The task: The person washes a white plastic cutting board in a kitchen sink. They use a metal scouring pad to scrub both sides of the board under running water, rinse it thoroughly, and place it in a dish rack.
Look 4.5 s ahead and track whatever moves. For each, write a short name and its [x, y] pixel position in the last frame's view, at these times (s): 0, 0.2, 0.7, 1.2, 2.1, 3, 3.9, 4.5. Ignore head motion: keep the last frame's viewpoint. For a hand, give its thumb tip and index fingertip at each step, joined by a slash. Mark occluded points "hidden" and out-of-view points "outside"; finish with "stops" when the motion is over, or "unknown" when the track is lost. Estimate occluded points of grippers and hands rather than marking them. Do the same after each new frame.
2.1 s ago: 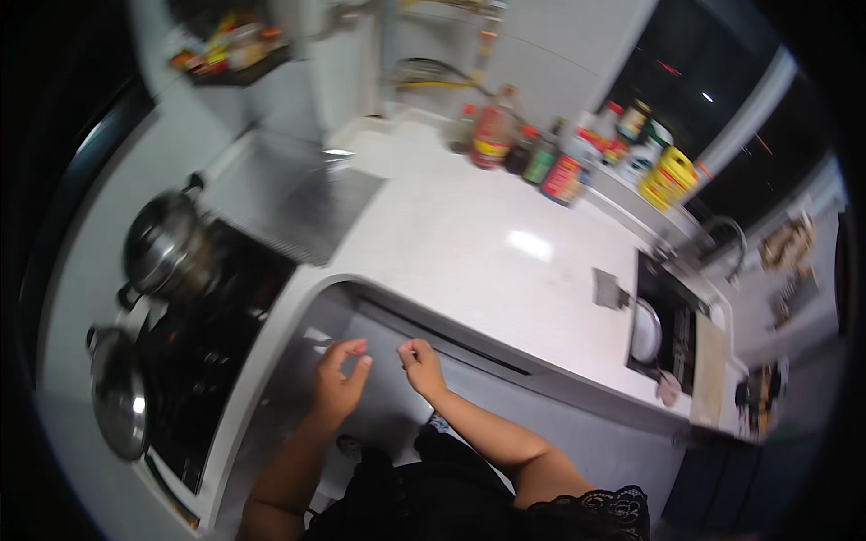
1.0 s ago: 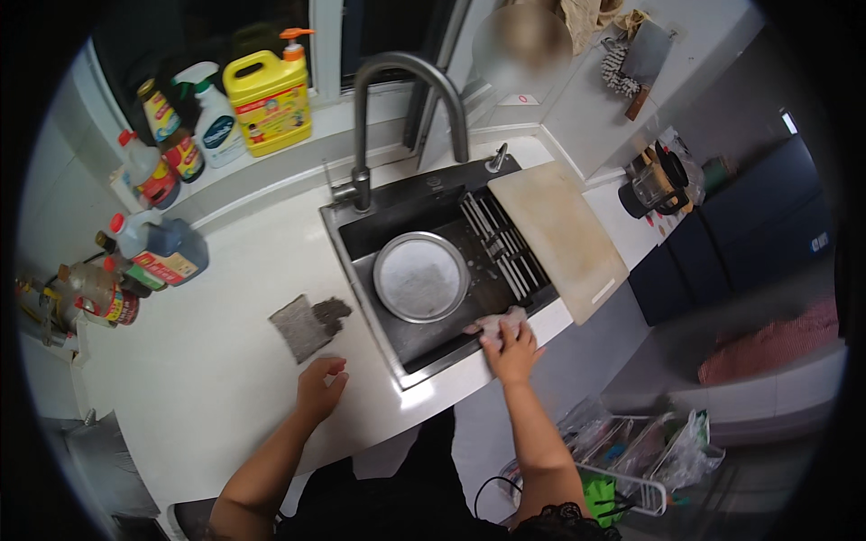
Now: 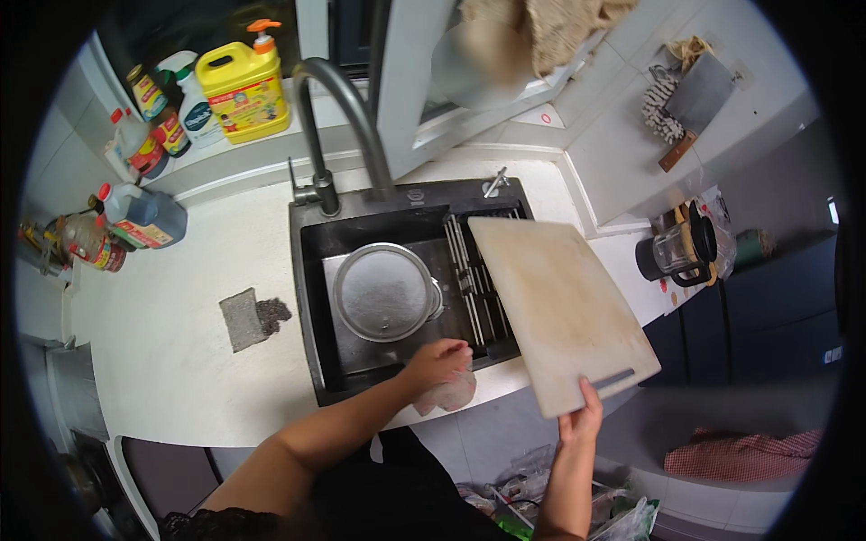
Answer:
white plastic cutting board: [562, 311] [545, 354] [445, 391] [406, 374] [299, 383] [234, 385] [220, 408] [219, 404]
stainless steel bowl: [384, 292] [384, 292] [384, 292] [384, 292] [384, 292] [389, 287] [408, 281] [408, 277]
left hand: [466, 353]/[464, 347] [453, 340]/[473, 356] [334, 369]/[362, 348] [286, 347]/[313, 330] [220, 413]/[242, 378] [171, 461]/[178, 394] [163, 445]/[180, 414] [164, 447]/[179, 409]
right hand: [585, 378]/[579, 367] [594, 443]/[584, 422] [642, 465]/[549, 438] [535, 342]/[499, 332] [429, 391]/[381, 404] [422, 304]/[423, 305] [440, 260]/[443, 250] [448, 258]/[451, 251]

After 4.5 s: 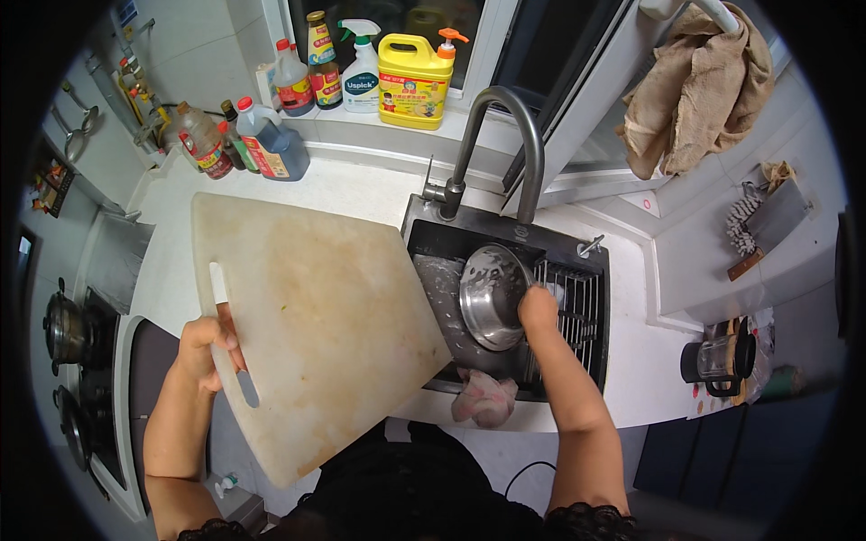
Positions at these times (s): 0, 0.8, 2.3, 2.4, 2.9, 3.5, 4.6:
white plastic cutting board: [311, 325] [330, 314] [335, 318] [330, 321] [304, 312] [379, 310] [406, 306]
stainless steel bowl: [495, 298] [464, 304] [469, 309] [467, 306] [477, 298] [499, 286] [487, 303]
left hand: [225, 338]/[260, 313] [243, 341]/[277, 298] [210, 344]/[254, 289] [206, 344]/[249, 290] [191, 335]/[225, 304] [322, 319]/[346, 307] [350, 298]/[367, 296]
right hand: [530, 296]/[535, 291] [445, 216]/[447, 199] [494, 335]/[492, 336] [495, 334]/[492, 334] [506, 322]/[507, 328] [520, 309]/[536, 290] [489, 330]/[492, 333]

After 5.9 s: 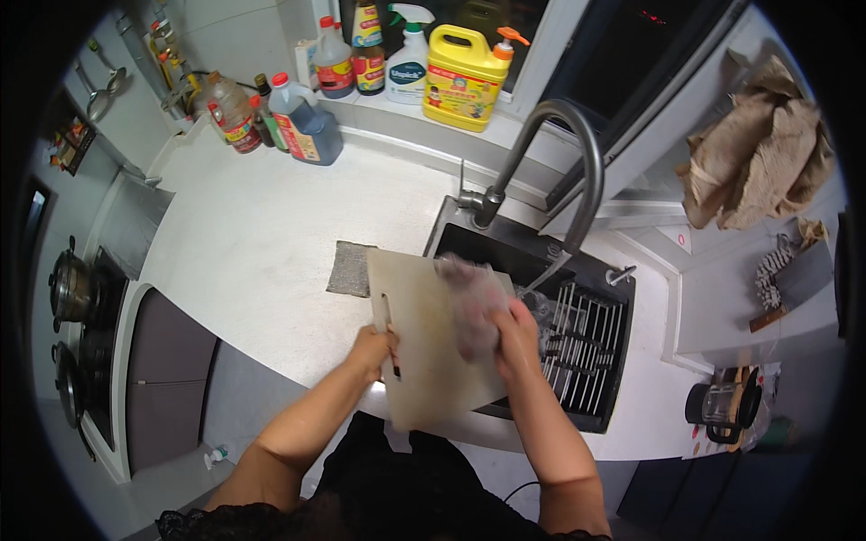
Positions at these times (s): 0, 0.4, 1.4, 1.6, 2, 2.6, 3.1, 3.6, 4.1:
white plastic cutting board: [436, 338] [444, 357] [454, 341] [462, 341] [469, 346] [469, 350] [470, 354] [484, 341] [475, 350]
pink and beige dishcloth: [472, 304] [385, 210] stops
steel wool scourer: hidden [390, 276] [390, 276] [390, 276] [390, 276] [390, 276] [390, 276] [397, 284] [501, 320]
left hand: [399, 342]/[397, 336] [427, 376]/[435, 367] [437, 371]/[435, 348] [452, 373]/[448, 354] [455, 377]/[453, 360] [432, 396]/[448, 400] [419, 401]/[429, 404] [435, 407]/[443, 410] [431, 407]/[435, 404]
right hand: [491, 312]/[492, 298] [433, 277]/[445, 262] [505, 326]/[484, 316] [508, 331]/[486, 321] [529, 343]/[508, 326] [531, 362]/[518, 362] [500, 342]/[511, 325] [401, 296]/[401, 282] [501, 330]/[502, 327]

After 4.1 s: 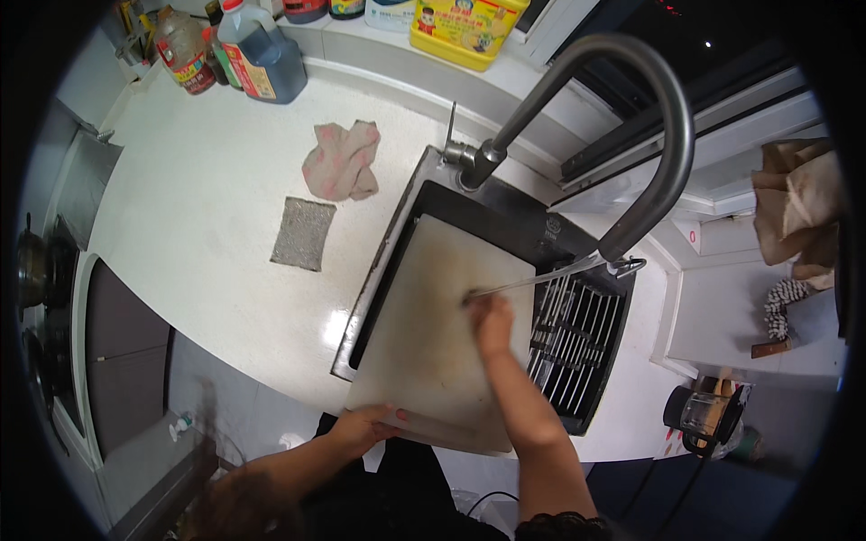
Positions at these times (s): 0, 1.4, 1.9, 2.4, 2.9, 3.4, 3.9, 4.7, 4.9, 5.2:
steel wool scourer: [475, 299] [505, 284] [465, 287] [422, 311] [502, 283] [485, 273] [446, 308] [441, 324] [467, 308] [433, 341]
left hand: [390, 403]/[395, 396] [387, 401]/[387, 390] [386, 401]/[387, 391] [388, 399]/[387, 391] [386, 400]/[387, 391] [386, 397]/[388, 391] [368, 396]/[361, 391] [404, 414]/[437, 387] unknown
right hand: [475, 310]/[476, 306] [491, 291]/[486, 289] [472, 296]/[468, 289] [437, 310]/[437, 308] [498, 290]/[500, 291] [473, 279]/[466, 275] [456, 317]/[447, 304] [450, 335]/[445, 328] [471, 319]/[470, 317] [451, 344]/[446, 337]

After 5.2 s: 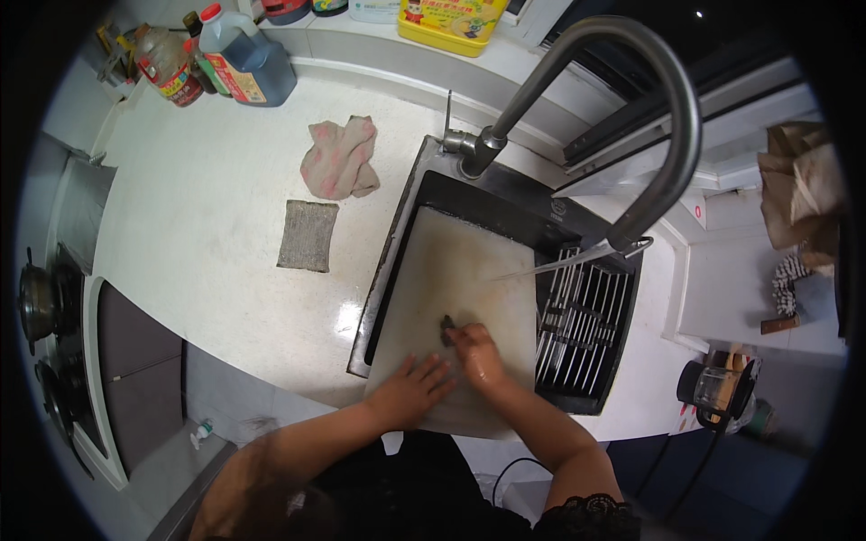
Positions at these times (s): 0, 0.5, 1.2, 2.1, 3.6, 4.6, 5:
steel wool scourer: [448, 330] [494, 299] [491, 272] [494, 287] outside [502, 292] [494, 293]
metal faucet lever: [449, 128] [449, 128] [449, 128] [466, 135] [455, 128] stops
left hand: [423, 406]/[453, 379] [434, 399]/[452, 364] [486, 266]/[483, 249] [474, 127]/[456, 96] outside [430, 324]/[447, 305] [424, 378]/[424, 350]
right hand: [466, 332]/[461, 325] [497, 305]/[497, 292] [506, 258]/[493, 256] [501, 283]/[506, 268] outside [495, 294]/[499, 274] [489, 306]/[485, 297]

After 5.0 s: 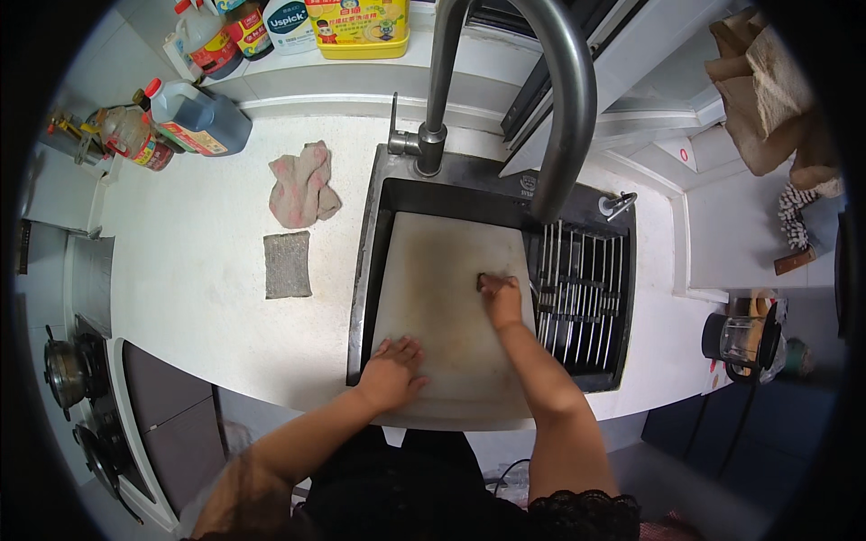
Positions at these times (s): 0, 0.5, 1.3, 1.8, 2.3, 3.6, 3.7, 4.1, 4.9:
steel wool scourer: [484, 283] [449, 313] [459, 270] [418, 299] [406, 299] [410, 251] [420, 249] [445, 313] [458, 298]
right hand: [482, 297]/[476, 289] [463, 322]/[453, 319] [461, 281]/[455, 273] [433, 310]/[422, 304] [428, 301]/[416, 296] [427, 250]/[419, 247] [446, 248]/[439, 245] [457, 316]/[456, 312] [466, 307]/[463, 300]

